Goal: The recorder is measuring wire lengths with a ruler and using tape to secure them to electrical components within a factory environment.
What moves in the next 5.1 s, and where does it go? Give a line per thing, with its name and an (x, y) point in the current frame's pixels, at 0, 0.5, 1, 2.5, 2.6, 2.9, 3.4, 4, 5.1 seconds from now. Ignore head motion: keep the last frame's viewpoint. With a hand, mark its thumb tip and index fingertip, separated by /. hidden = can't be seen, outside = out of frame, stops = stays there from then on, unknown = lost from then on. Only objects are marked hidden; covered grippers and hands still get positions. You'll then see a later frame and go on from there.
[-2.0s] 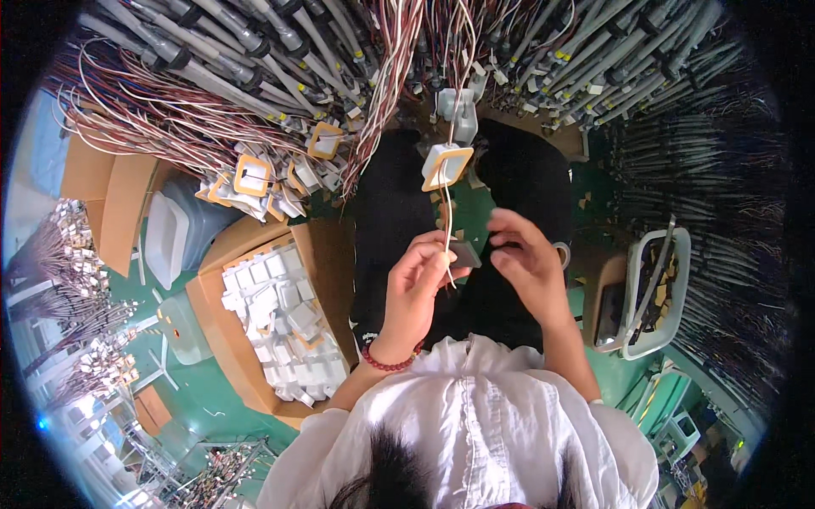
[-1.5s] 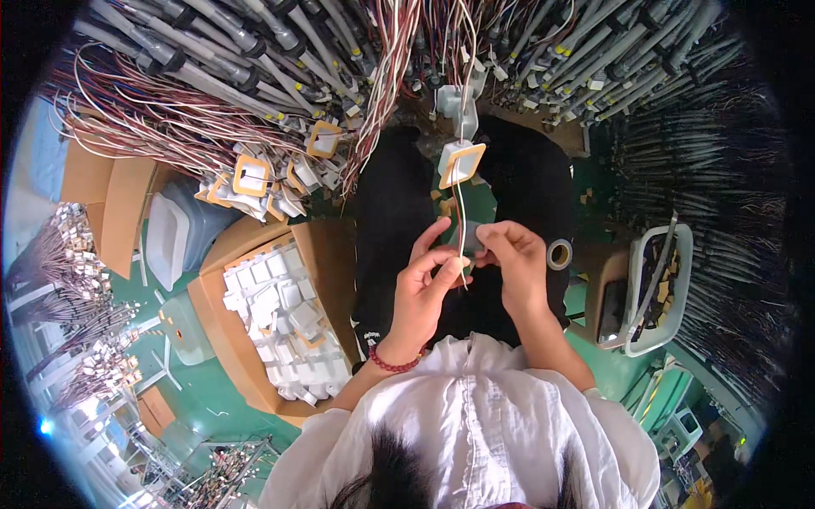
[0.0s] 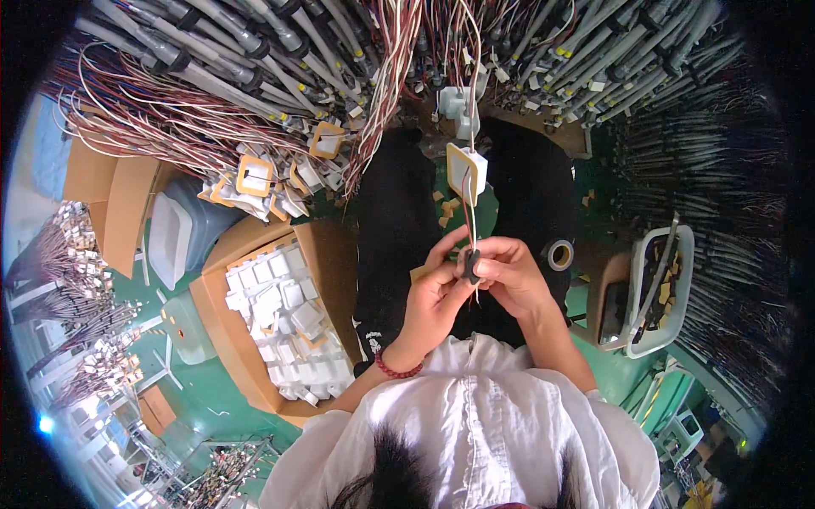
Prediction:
white square housing with yellow rim: (466, 173) (456, 188) (469, 236) (481, 313) (481, 313) (479, 318) (477, 313) (467, 284) (459, 251)
red, white and black wire lead: (471, 225) (461, 238) (437, 161) (587, 204) (589, 206) (594, 205) (557, 193) (523, 175) (504, 152)
black foam pad: (471, 266) (471, 278) (485, 254) hidden hidden hidden (473, 279) (466, 247) (443, 222)
left hand: (473, 275)/(476, 272) (445, 150)/(451, 120) (462, 224)/(473, 198) (487, 317)/(479, 237) (490, 316)/(479, 236) (490, 319)/(481, 242) (457, 294)/(464, 234) (452, 276)/(465, 225) (468, 249)/(446, 201)
right hand: (479, 265)/(465, 253) (478, 271)/(460, 269) (492, 262)/(497, 252) (489, 289)/(485, 277) (490, 288)/(488, 276) (489, 290)/(486, 281) (488, 277)/(477, 272) (571, 251)/(581, 214) (484, 287)/(462, 296)

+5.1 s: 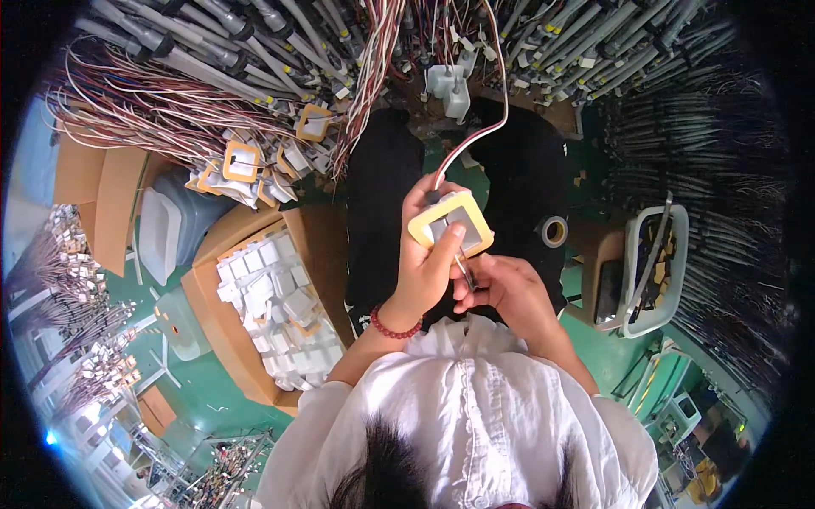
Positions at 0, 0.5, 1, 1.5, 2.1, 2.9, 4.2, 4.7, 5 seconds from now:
white square housing with yellow rim: (451, 228) (451, 225) (454, 225) (451, 227) (474, 225) (466, 198) (456, 198) (464, 197) (413, 182)
red, white and black wire lead: (494, 126) (500, 123) (497, 121) (492, 120) (517, 117) (490, 101) (485, 100) (494, 103) (446, 90)
black foam pad: (433, 199) (438, 208) (443, 208) (441, 210) (463, 208) hidden hidden hidden (397, 167)
steel ruler: (653, 256) (653, 256) (653, 256) (653, 256) (666, 243) (495, 252) (490, 254) (499, 255) (526, 260)
left hand: (460, 225)/(436, 177) (455, 217)/(446, 176) (458, 215)/(456, 179) (423, 203)/(444, 178) (425, 201)/(453, 178) (406, 179)/(448, 145) (488, 222)/(440, 146) (496, 225)/(448, 148) (392, 170)/(394, 142)
right hand: (478, 264)/(455, 274) (467, 274)/(453, 274) (468, 276)/(454, 273) (581, 249)/(584, 234) (647, 261)/(655, 263) (509, 321)/(528, 286) (502, 320)/(522, 286) (502, 322)/(522, 289) (550, 311)/(561, 283)

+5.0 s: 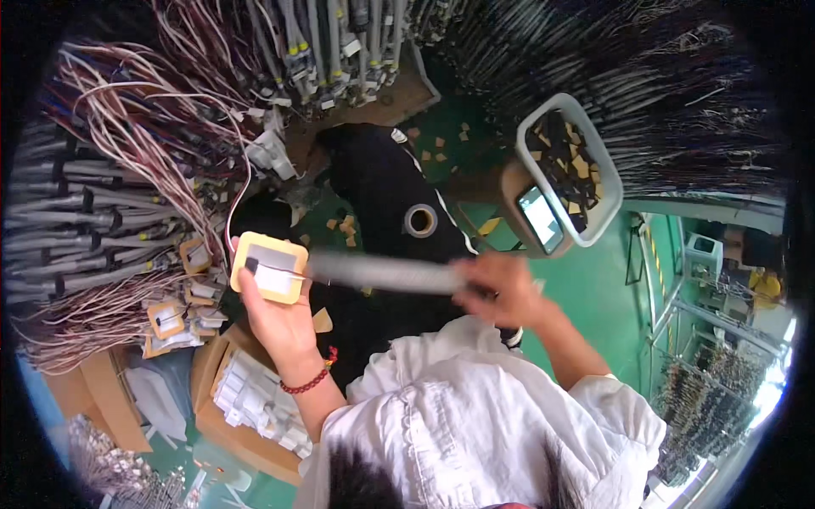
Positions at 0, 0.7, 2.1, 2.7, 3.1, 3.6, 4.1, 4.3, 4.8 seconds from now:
white square housing with yellow rim: (270, 267) (336, 269) (323, 280) (327, 296) (328, 294) (329, 290) (330, 316) (342, 332) (341, 337)
red, white and black wire lead: (247, 176) (313, 157) (298, 169) (318, 173) (300, 173) (307, 176) (328, 177) (366, 170) (369, 172)
black foam pad: (251, 265) (319, 260) (309, 270) (317, 284) (318, 287) (318, 291) (318, 295) (339, 307) (338, 311)
steel ruler: (392, 274) (560, 140) (537, 157) stops
roll of grey tape: (420, 221) (420, 221) (420, 221) (420, 221) (428, 207) (383, 289) (385, 261) (355, 282) (358, 309)
left hand: (242, 274)/(241, 243) (292, 267)/(319, 233) (279, 279)/(316, 247) (339, 303)/(293, 249) (338, 295)/(326, 268) (367, 294)/(355, 283) (344, 330)/(305, 281) (353, 329)/(308, 288) (353, 332)/(311, 288)
right hand: (470, 289)/(462, 260) (559, 161)/(567, 153) (362, 313)/(355, 320) (392, 287)/(380, 264) (430, 226)/(420, 181) (389, 324)/(364, 269) (400, 291)/(367, 245) (372, 307)/(333, 271) (382, 336)/(327, 312)

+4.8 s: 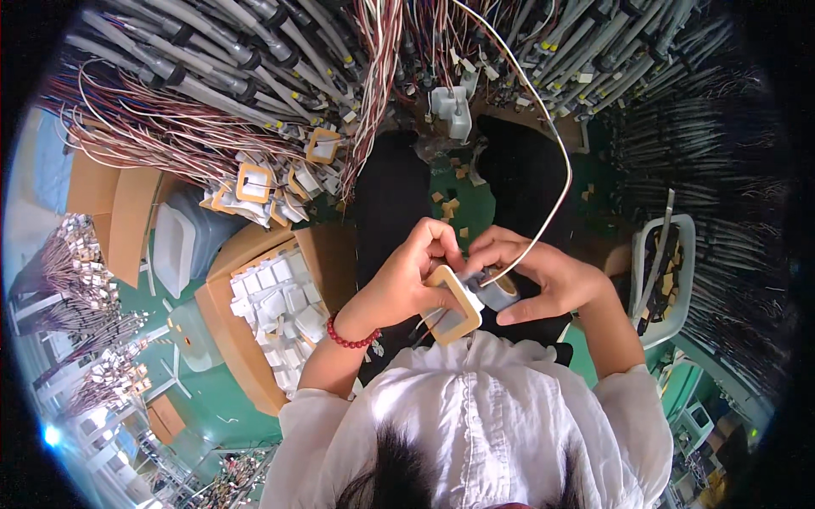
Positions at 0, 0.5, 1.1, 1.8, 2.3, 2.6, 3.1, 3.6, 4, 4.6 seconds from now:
white square housing with yellow rim: (452, 305) (444, 305) (467, 299) (456, 266) (456, 266) (451, 271) (439, 302) (445, 294) (437, 272) (453, 312)
red, white and black wire lead: (565, 188) (577, 193) (578, 192) (526, 167) (524, 168) (537, 178) (581, 192) (563, 190) (524, 173) (577, 201)
roll of grey tape: (495, 291) (498, 292) (520, 302) (503, 255) (496, 251) (475, 235) (492, 285) (500, 312) (487, 259) (492, 283)
left hand: (465, 307)/(453, 247) (460, 295)/(462, 275) (455, 284)/(462, 278) (449, 271)/(443, 277) (450, 278)/(446, 283) (433, 274)/(434, 275) (453, 291)/(425, 279) (425, 275)/(420, 274) (449, 291)/(438, 296) (450, 297)/(426, 301)
right hand: (503, 326)/(471, 278) (505, 333)/(479, 262) (542, 334)/(496, 288) (494, 270)/(488, 267) (504, 248)/(491, 268) (519, 284)/(478, 266) (492, 323)/(469, 262) (511, 339)/(474, 288) (514, 215)/(473, 270) (498, 318)/(473, 261)

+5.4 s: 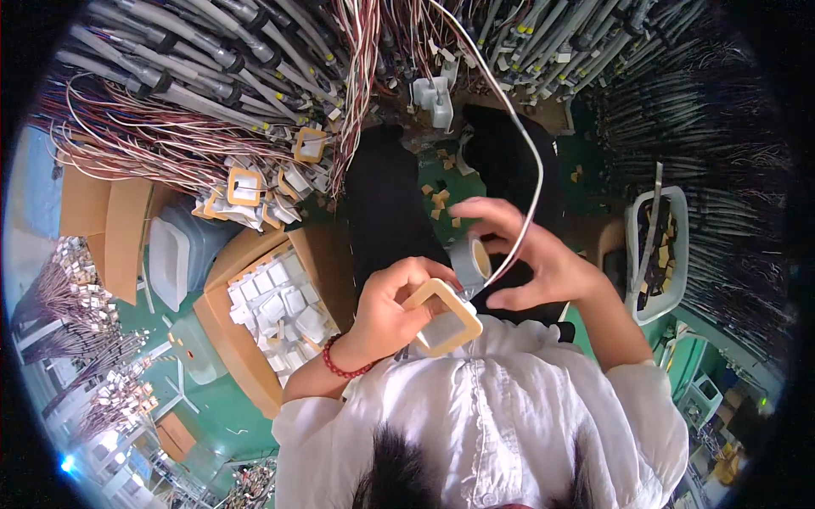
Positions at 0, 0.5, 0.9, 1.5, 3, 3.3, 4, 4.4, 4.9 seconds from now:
white square housing with yellow rim: (443, 317) (443, 305) (439, 296) (481, 261) hidden hidden hidden hidden hidden
red, white and black wire lead: (539, 181) (526, 174) (542, 170) (558, 127) hidden hidden hidden hidden hidden
roll of grey tape: (471, 262) (462, 252) (489, 266) (577, 237) hidden hidden hidden hidden (549, 220)
red, white and black wire lead: hidden hidden hidden hidden (423, 87) (404, 204) (394, 189) (441, 171) (445, 216)
left hand: (442, 299)/(422, 299) (437, 286)/(424, 287) (439, 275)/(431, 269) (476, 260)/(481, 246) (388, 126)/(384, 117) (374, 148)/(366, 136) (418, 242)/(438, 248) (436, 259)/(456, 263) (395, 300)/(405, 305)
right hand: (492, 303)/(465, 223) (566, 238)/(532, 286) (482, 285)/(465, 265) (569, 223)/(560, 229) (424, 177)/(416, 183) (447, 342)/(440, 344) (498, 257)/(497, 251) (531, 222)/(541, 190) (425, 245)/(419, 258)

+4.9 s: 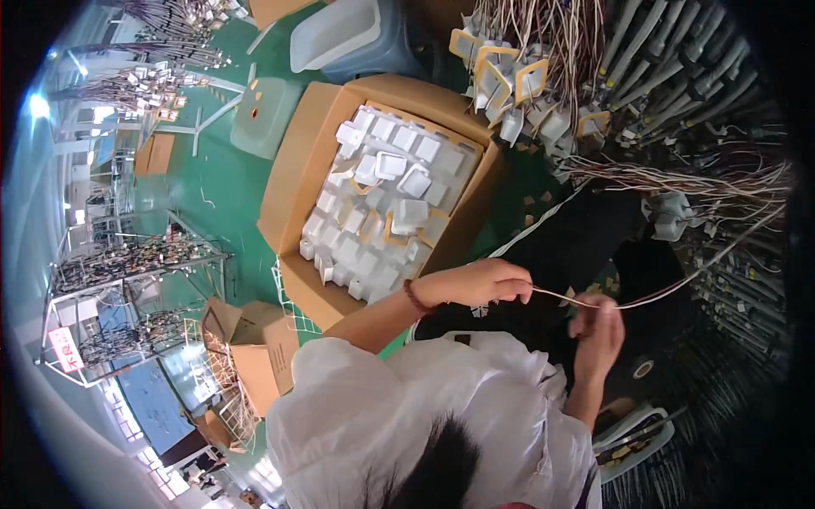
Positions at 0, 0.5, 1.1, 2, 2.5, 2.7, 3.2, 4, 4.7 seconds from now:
red, white and black wire lead: (630, 304) (646, 297) (669, 322) (681, 348) (685, 357) (683, 376) (678, 348) (668, 296) (632, 283)
white square housing with yellow rim: hidden hidden (476, 239) (557, 347) (562, 347) (561, 348) (564, 344) (616, 327) (660, 255)
left hand: (532, 302)/(528, 310) (418, 231)/(425, 204) (471, 257)/(482, 228) (554, 342)/(584, 333) (559, 363)/(580, 338) (562, 367)/(578, 342) (557, 350)/(583, 337) (612, 344)/(624, 316) (617, 307)/(625, 303)
right hand: (600, 302)/(581, 299) (578, 296)/(570, 297) (588, 313)/(592, 310) (594, 357)/(605, 346) (596, 349)/(610, 341) (588, 354)/(605, 348) (595, 355)/(604, 349) (606, 333)/(616, 328) (603, 332)/(591, 326)

